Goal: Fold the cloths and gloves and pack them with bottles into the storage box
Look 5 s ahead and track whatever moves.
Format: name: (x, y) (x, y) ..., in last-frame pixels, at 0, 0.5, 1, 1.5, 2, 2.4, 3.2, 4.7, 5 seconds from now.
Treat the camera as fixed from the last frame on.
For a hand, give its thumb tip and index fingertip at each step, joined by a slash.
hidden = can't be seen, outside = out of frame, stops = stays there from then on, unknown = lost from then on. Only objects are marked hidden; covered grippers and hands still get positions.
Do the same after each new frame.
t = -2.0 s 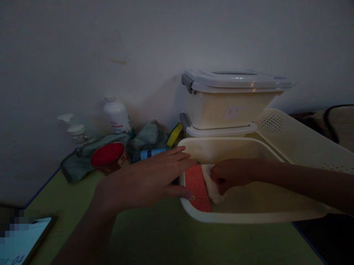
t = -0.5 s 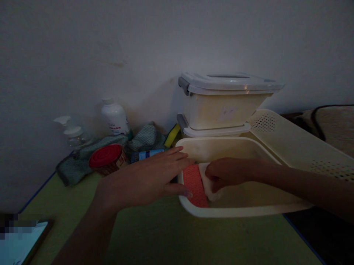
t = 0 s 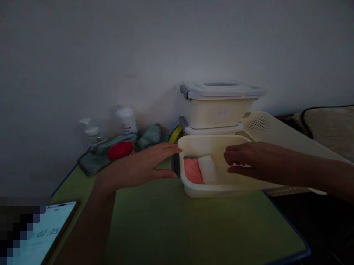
yellow and green sponge: (175, 135) (175, 135) (175, 135) (175, 135) (175, 135) (174, 132) (151, 145) (140, 196) (138, 190)
left hand: (175, 174)/(181, 151) (147, 183)/(151, 179) (144, 180)/(149, 175) (162, 143)/(159, 132) (179, 141)/(168, 132) (173, 138)/(169, 133) (148, 150)/(142, 147) (141, 185)/(154, 182) (143, 187)/(150, 181)
right hand: (226, 167)/(234, 170) (156, 232)/(166, 233) (152, 199)/(153, 203) (151, 199)/(153, 203) (152, 199)/(153, 202) (152, 199)/(153, 202) (151, 198)/(152, 201) (148, 199)/(157, 198) (152, 197)/(155, 187)

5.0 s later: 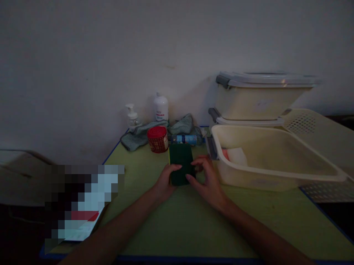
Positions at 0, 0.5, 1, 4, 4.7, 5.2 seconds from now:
folded white cloth: (237, 157) (237, 157) hidden (245, 161) (242, 157) (242, 157)
yellow and green sponge: (181, 163) (181, 165) (237, 127) (270, 176) (268, 171) (266, 169)
left hand: (181, 165)/(185, 162) (177, 166)/(184, 162) (179, 159)/(193, 162) (191, 193)/(199, 183) (193, 190)/(199, 183) (193, 191)/(198, 180)
right hand: (190, 173)/(192, 165) (182, 172)/(188, 156) (242, 143)/(237, 121) (254, 169)/(246, 167) (260, 160)/(250, 163) (275, 167)/(270, 175)

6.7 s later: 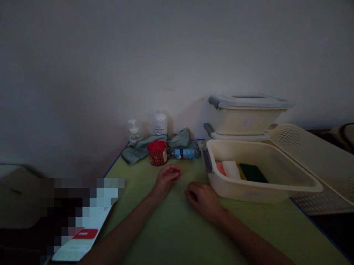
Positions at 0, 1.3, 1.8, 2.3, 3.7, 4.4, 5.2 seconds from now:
clear bottle with blue label and cap: (184, 153) (186, 157) (184, 171) (179, 179) (177, 188) (181, 185) (254, 155)
left hand: (180, 174)/(180, 171) (187, 161)/(185, 155) (190, 168)/(184, 172) (176, 168)/(185, 174) (171, 166)/(166, 161) (172, 162)/(168, 149) (221, 152)/(224, 143)
right hand: (189, 192)/(190, 197) (188, 191)/(187, 193) (189, 191)/(186, 190) (182, 192)/(182, 172) (177, 216)/(180, 182) (189, 225)/(184, 175) (283, 174)/(267, 152)

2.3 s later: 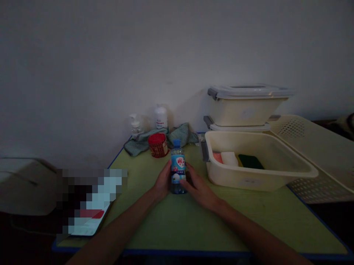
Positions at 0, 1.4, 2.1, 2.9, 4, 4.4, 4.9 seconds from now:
clear bottle with blue label and cap: (178, 168) (176, 176) (178, 171) (249, 142) (237, 159) (235, 162) (239, 159)
left hand: (175, 158)/(184, 163) (169, 155)/(165, 152) (169, 148)/(165, 138) (216, 139)/(219, 130) (218, 157)/(217, 153) (215, 164)/(218, 159) (219, 161)/(222, 160)
right hand: (180, 179)/(181, 162) (175, 200)/(179, 170) (184, 204)/(180, 161) (275, 158)/(262, 138) (260, 169)/(249, 159) (256, 171)/(246, 160) (263, 167)/(252, 157)

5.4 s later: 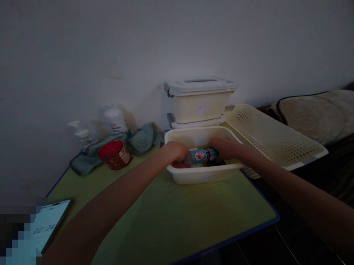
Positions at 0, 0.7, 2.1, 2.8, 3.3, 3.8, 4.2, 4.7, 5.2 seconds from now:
clear bottle with blue label and cap: (200, 155) (199, 156) (199, 126) (201, 156) (200, 159) stops
left hand: (178, 164)/(182, 161) (179, 168)/(182, 161) (216, 140)/(200, 124) (194, 165)/(198, 159) (185, 170)/(185, 163) (187, 169)/(187, 162) (171, 152)/(173, 146) (162, 176)/(162, 162) (169, 181)/(171, 163)
right hand: (218, 159)/(210, 152) (218, 162)/(207, 153) (199, 154)/(192, 139) (223, 153)/(219, 153) (222, 163)/(214, 157) (221, 160)/(215, 155) (221, 151)/(216, 145) (246, 147)/(247, 135) (253, 151)/(245, 142)

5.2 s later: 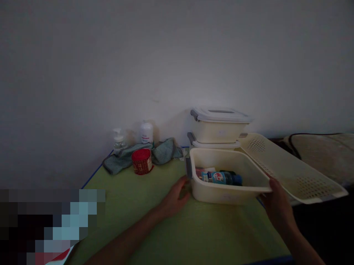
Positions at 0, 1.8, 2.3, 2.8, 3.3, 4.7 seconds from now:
white box lid with grey handle: (221, 113) (224, 114) (242, 104) (232, 157) (227, 165) (224, 166)
cream plastic storage box: (227, 177) (227, 186) stops
left hand: (188, 194)/(191, 177) (201, 109)/(203, 112) (209, 102)/(203, 93) (196, 154)/(193, 141) (196, 165)/(192, 153) (197, 163)/(182, 144)
right hand: (269, 178)/(260, 170) (252, 110)/(245, 118) unknown

